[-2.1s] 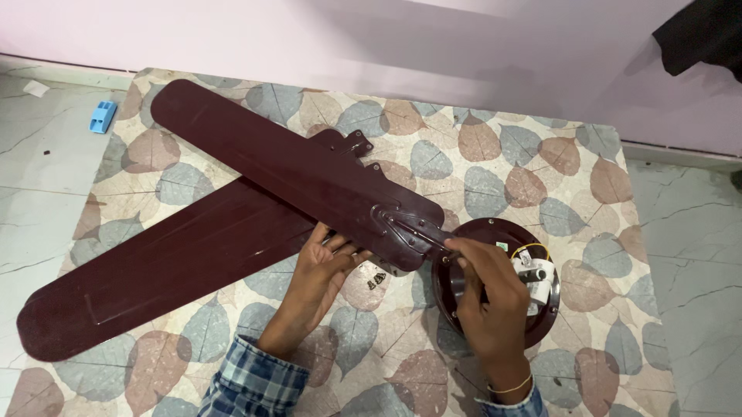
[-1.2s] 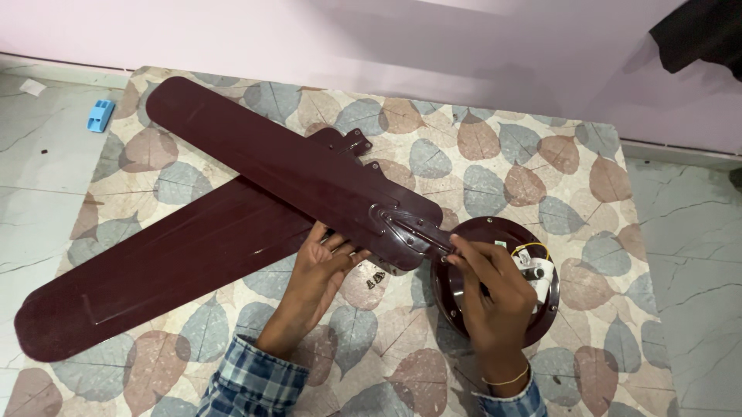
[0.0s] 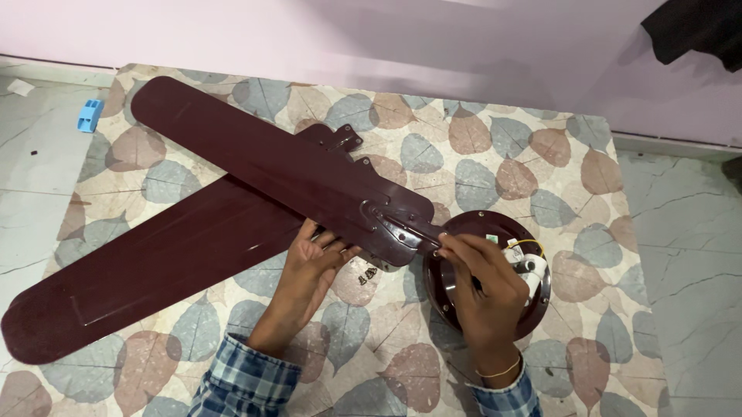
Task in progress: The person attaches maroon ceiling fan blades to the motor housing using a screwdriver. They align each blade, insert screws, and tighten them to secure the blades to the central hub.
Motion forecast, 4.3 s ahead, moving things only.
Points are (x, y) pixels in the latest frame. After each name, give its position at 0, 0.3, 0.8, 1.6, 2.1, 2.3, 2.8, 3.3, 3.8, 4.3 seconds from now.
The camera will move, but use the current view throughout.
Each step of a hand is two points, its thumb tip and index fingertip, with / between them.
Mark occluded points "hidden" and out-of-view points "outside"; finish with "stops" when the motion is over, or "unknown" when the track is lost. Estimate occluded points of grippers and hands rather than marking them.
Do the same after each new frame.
maroon fan blade: (282, 170) (280, 171) (283, 173) (250, 168) (258, 173) (258, 174) (256, 174) (260, 176) stops
small metal screw: (441, 246) hidden hidden (430, 257) (432, 255) (428, 250) (431, 254) (424, 256) (424, 252) (425, 249)
left hand: (346, 252)/(335, 201) (345, 251)/(336, 203) (346, 250)/(335, 202) (342, 237)/(340, 211) stops
right hand: (449, 251)/(446, 230) (441, 256)/(446, 222) (478, 253)/(463, 240) (430, 259)/(439, 259) (435, 269)/(441, 260) (442, 266)/(433, 248) (430, 263)/(449, 250) (426, 268)/(434, 256) (454, 279)/(432, 252) (447, 266)/(432, 246)

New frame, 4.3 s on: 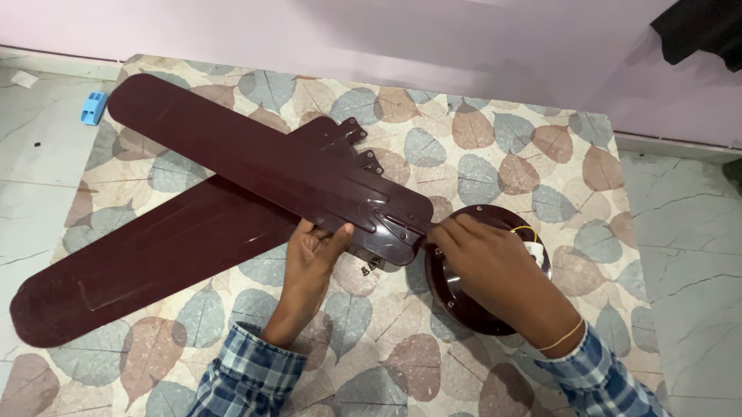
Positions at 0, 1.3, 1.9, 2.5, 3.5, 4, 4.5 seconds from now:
maroon fan blade: (270, 169) (263, 165) (245, 170) (247, 181) (257, 183) (249, 187) (246, 189)
round maroon fan motor housing: (487, 270) (487, 270) (487, 270) (487, 270) (488, 252) (481, 242) (483, 243)
small metal screw: (429, 240) (418, 268) (406, 250) stops
left hand: (349, 229)/(346, 203) (348, 225)/(342, 200) (340, 219)/(332, 196) (328, 216)/(314, 193) (328, 229)/(327, 232) (327, 236)/(319, 240) (326, 233)/(328, 234)
right hand: (452, 256)/(437, 236) (426, 285)/(424, 268) (394, 288)/(393, 262) (401, 340)/(390, 300) (500, 298)/(549, 263) (497, 286)/(545, 247) (503, 286)/(547, 251)

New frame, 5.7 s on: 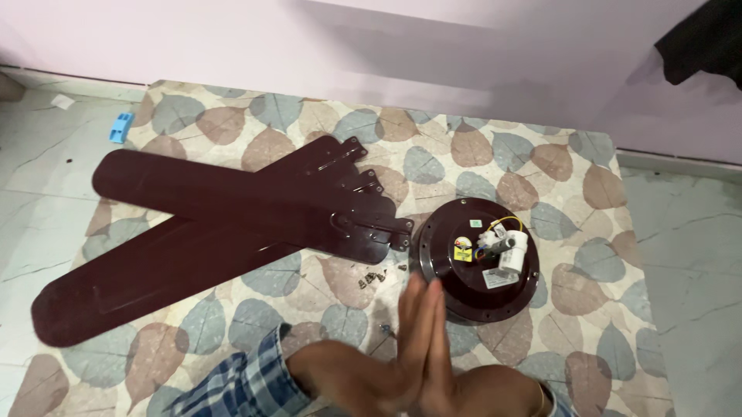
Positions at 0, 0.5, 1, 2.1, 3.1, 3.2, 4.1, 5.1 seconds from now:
left hand: (430, 319)/(398, 255) (459, 352)/(466, 303) (376, 265)/(386, 236) (415, 263)/(390, 191) (423, 282)/(385, 202) (430, 293)/(396, 210) (364, 246)/(371, 205) (314, 235)/(324, 233)
right hand: (414, 295)/(450, 228) (408, 319)/(396, 279) (394, 281)/(423, 241) (342, 327)/(332, 288) (356, 333)/(408, 230) (363, 332)/(419, 230) (395, 296)/(378, 205) (393, 247)/(388, 197)

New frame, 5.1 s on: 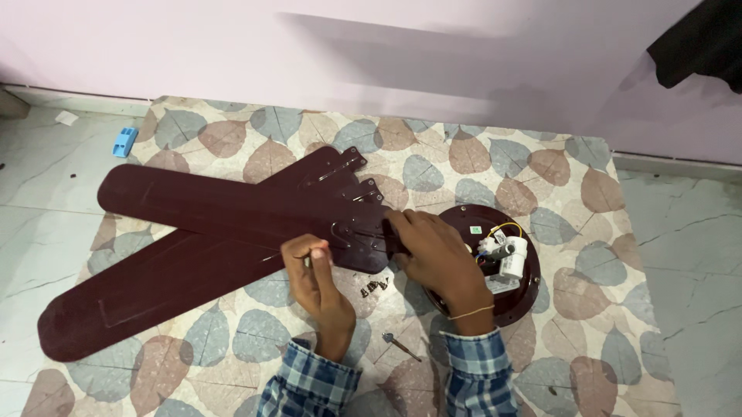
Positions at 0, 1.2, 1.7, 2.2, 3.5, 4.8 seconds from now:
maroon fan blade: (248, 217) (244, 192) (267, 185) (275, 180) (261, 176) (248, 176)
left hand: (317, 252)/(327, 249) (333, 216)/(323, 196) (351, 226)/(343, 204) (374, 236)/(359, 210) (376, 239)/(356, 206) (379, 239)/(363, 216)
right hand: (395, 261)/(389, 211) (512, 291)/(547, 275) (505, 273)/(534, 255) (504, 265)/(527, 246) (502, 261)/(526, 242) (395, 300)/(399, 288)

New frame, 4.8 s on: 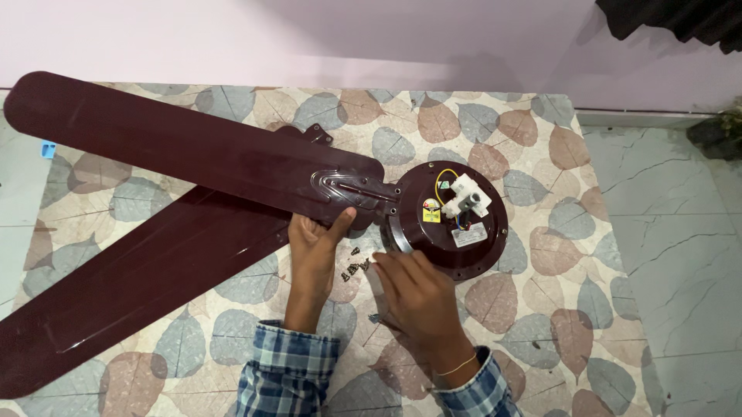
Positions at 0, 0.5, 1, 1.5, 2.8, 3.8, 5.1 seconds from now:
small metal screw: (366, 264) (368, 264) (397, 190) (398, 188) (395, 191) (390, 190) (388, 182)
right hand: (375, 271)/(378, 258) (374, 278)/(372, 262) (402, 187)/(401, 187) (407, 190)/(405, 186) (399, 195)/(401, 189) (408, 192)/(406, 186) (411, 193)/(396, 174)

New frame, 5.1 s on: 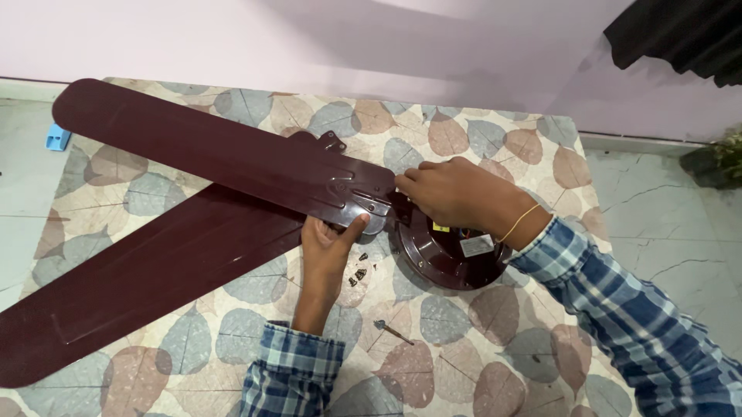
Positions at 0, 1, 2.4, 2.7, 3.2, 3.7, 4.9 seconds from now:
small metal screw: (398, 189) (393, 191) (394, 191) (397, 192) (395, 192) (398, 193) (411, 196)
right hand: (421, 199)/(407, 181) (423, 210)/(406, 187) (420, 209)/(407, 190) (412, 206)/(412, 192) (413, 207)/(413, 193) (403, 202)/(408, 184) (427, 184)/(426, 165)

